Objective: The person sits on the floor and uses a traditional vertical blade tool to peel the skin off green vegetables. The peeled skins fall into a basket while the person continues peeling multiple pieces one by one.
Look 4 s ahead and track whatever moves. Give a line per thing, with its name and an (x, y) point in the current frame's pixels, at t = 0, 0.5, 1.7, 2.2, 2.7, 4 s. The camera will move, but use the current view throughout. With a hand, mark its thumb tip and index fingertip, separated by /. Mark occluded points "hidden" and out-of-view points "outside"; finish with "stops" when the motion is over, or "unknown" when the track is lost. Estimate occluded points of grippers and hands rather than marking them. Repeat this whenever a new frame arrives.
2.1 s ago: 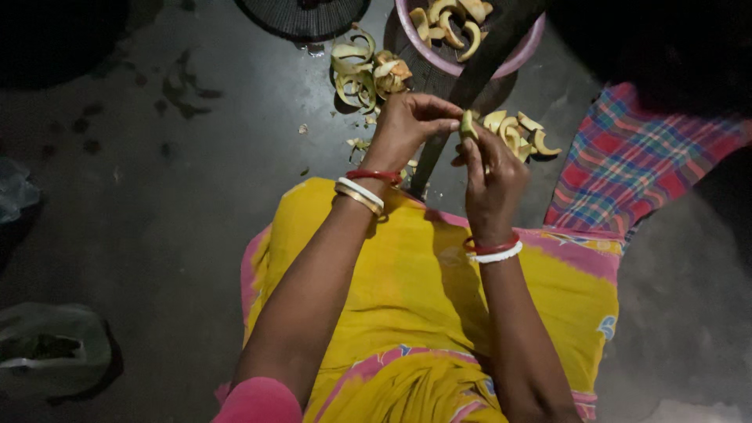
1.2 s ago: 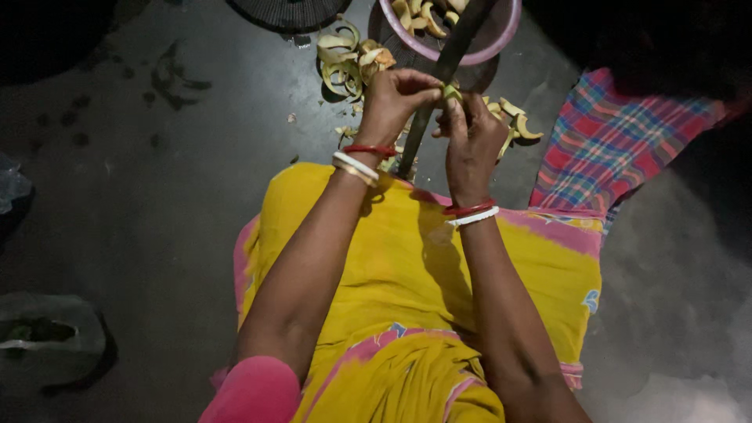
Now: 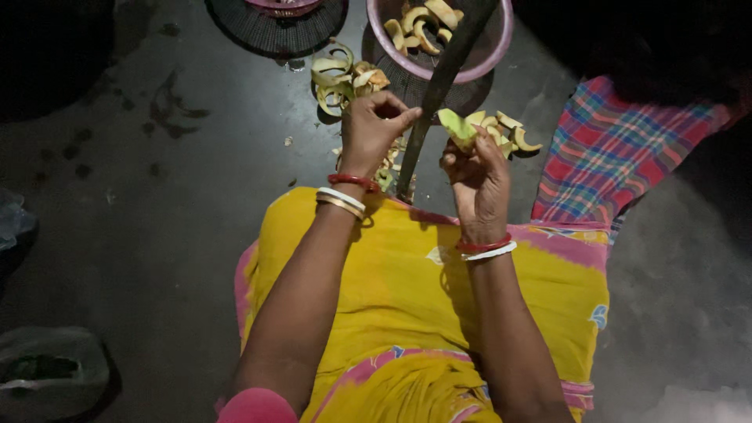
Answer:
curved green vegetable slice: (457, 128) (450, 122) (444, 128) (444, 128) (440, 119) (448, 113)
left hand: (417, 113)/(408, 116) (420, 109)/(418, 98) (425, 118)/(427, 110) (429, 125)/(429, 111) (426, 114)/(426, 105) (411, 100)/(406, 98)
right hand: (485, 140)/(475, 126) (463, 147)/(463, 128) (446, 140)/(444, 134) (444, 141)/(446, 134) (437, 132)/(439, 130) (458, 142)/(456, 126)

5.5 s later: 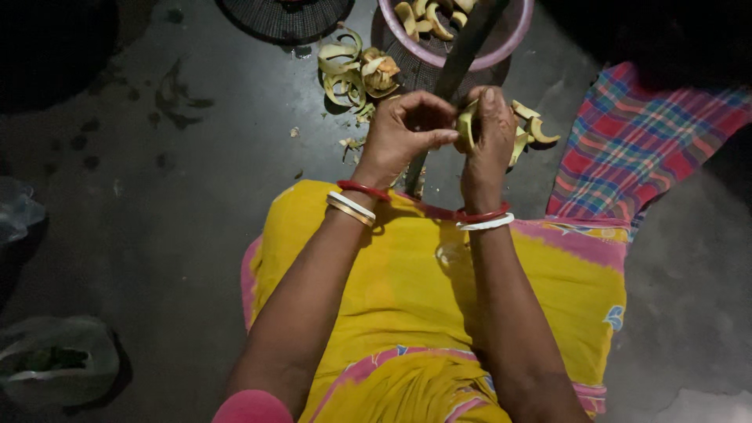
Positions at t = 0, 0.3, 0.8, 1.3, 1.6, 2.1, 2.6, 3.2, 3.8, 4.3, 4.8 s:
curved green vegetable slice: (466, 126) (459, 120) (457, 117) (454, 115) (451, 111) (454, 112) (457, 117) (456, 118) (457, 116) stops
left hand: (456, 133)/(451, 116) (448, 124)/(450, 108) (445, 123)/(447, 104) (443, 119)/(444, 104) (441, 116)/(443, 102) (443, 118)/(444, 103) (444, 119)/(445, 105) (442, 122)/(441, 108) (446, 126)/(445, 106) (451, 120)/(450, 103) (449, 131)/(447, 105)
right hand: (492, 94)/(471, 103) (477, 80)/(466, 92) (474, 81)/(466, 100) (470, 81)/(459, 96) (469, 77)/(462, 88) (472, 78)/(462, 90) (469, 76)/(468, 76) (470, 77)/(470, 76) (480, 75)/(483, 74) (479, 67)/(482, 65) (484, 68)/(490, 69)

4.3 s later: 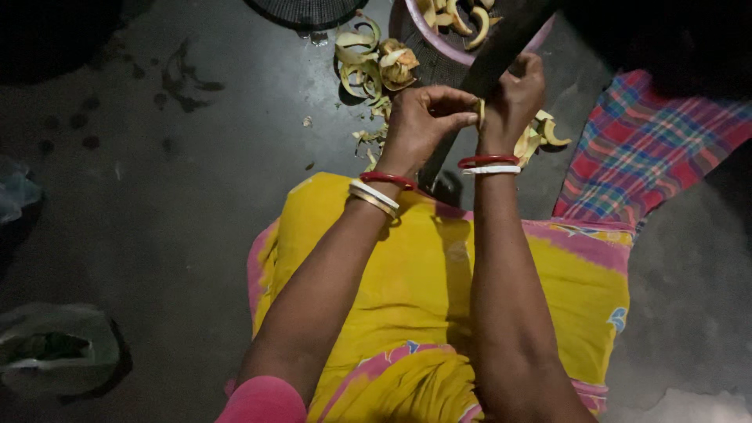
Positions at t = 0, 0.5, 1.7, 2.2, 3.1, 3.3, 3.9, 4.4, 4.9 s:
curved green vegetable slice: (482, 113) (480, 110) (495, 114) (480, 110) (476, 103) (476, 106) (493, 106) (493, 102) (496, 94)
left hand: (473, 120)/(473, 102) (470, 130)/(470, 103) (455, 108)/(449, 109) (465, 119)/(471, 91) (464, 112)/(466, 92) (465, 113)/(467, 93) (472, 127)/(474, 102) (473, 118)/(477, 97) (472, 111)/(476, 89)
right hand: (501, 66)/(505, 65) (506, 67)/(512, 69) (527, 76)/(512, 56) (507, 64)/(507, 54) (504, 67)/(499, 64) (506, 57)/(499, 67) (533, 68)/(519, 52) (519, 59)/(517, 50) (536, 58)/(519, 60)

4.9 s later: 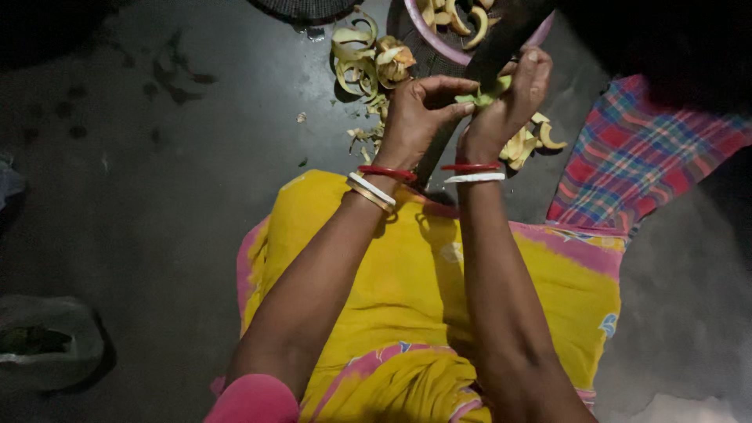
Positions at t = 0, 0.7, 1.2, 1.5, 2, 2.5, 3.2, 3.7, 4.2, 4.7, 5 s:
curved green vegetable slice: (493, 90) (496, 81) (501, 105) (496, 116) (495, 124) (490, 121) (485, 112) (482, 111) (475, 113) (481, 97) (486, 118)
left hand: (469, 107)/(473, 86) (468, 106)/(470, 84) (460, 103)/(455, 82) (465, 118)/(470, 106) (465, 107)/(467, 99) (466, 102)/(468, 92) (458, 98)/(459, 94) (456, 102)/(457, 93) (455, 108)/(456, 91) (452, 99)/(453, 85) (450, 107)/(448, 101)
right hand: (533, 55)/(516, 57) (524, 42)/(508, 52) (550, 72)/(528, 62) (536, 85)/(521, 75) (498, 134)/(497, 110) (494, 136)/(489, 115) (489, 119)/(484, 119) (478, 123)/(478, 123) (466, 122)/(472, 118) (478, 100)/(463, 108) (500, 125)/(480, 112)

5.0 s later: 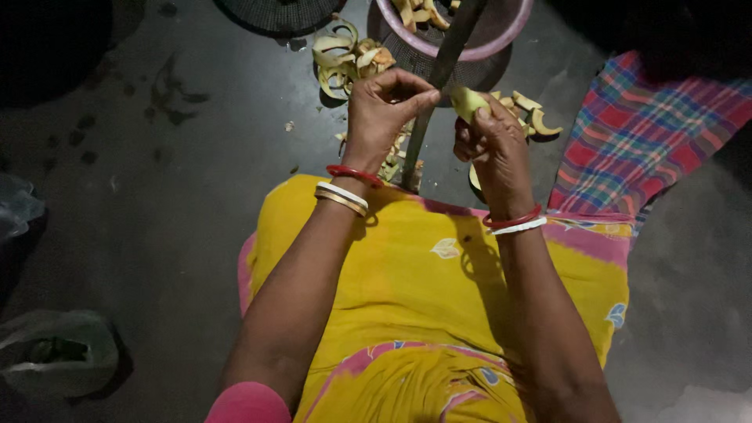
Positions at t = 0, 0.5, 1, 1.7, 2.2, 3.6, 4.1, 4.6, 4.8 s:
curved green vegetable slice: (469, 105) (462, 103) (461, 100) (468, 99) (519, 28) hidden hidden hidden hidden
curved green vegetable slice: hidden hidden hidden hidden hidden (505, 135) (462, 112) (441, 99) (442, 101)
left hand: (434, 97)/(431, 92) (443, 103)/(443, 85) (440, 99)/(441, 85) (427, 92)/(430, 88) (415, 98)/(405, 77) (414, 112)/(414, 100) (457, 141)/(456, 115) (437, 115)/(440, 88) (440, 119)/(442, 74)
right hand: (483, 110)/(463, 99) (465, 112)/(457, 97) (456, 108)/(456, 97) (493, 101)/(467, 95) (537, 31)/(524, 19) (492, 142)/(498, 137) (471, 115)/(468, 87) (465, 91)/(464, 78) (465, 86)/(467, 75)

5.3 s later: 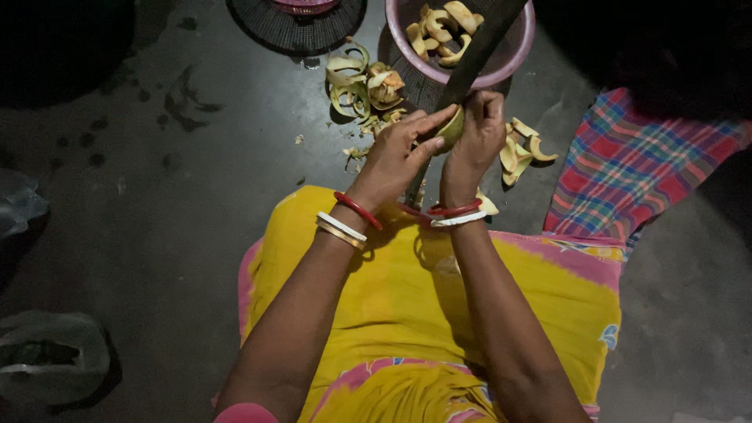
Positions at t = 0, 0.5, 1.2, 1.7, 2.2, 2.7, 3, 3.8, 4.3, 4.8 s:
curved green vegetable slice: (451, 127) (454, 124) (448, 140) (445, 137) (463, 116) (458, 125) (462, 122) (449, 132) (457, 128) (461, 128)
left hand: (442, 144)/(453, 105) (445, 137)/(458, 97) (437, 150)/(448, 122) (439, 151)/(448, 118) (451, 135)/(465, 92) (450, 144)/(459, 108) (458, 138)/(454, 107) (448, 118)/(448, 107) stops
right hand: (471, 98)/(469, 110) (475, 92)/(473, 105) (459, 113)/(466, 128) (460, 110)/(463, 126) (484, 83)/(487, 102) (466, 102)/(474, 116) (464, 95)/(465, 105) (476, 96)/(466, 95) (445, 132)/(458, 107) (451, 132)/(456, 102)

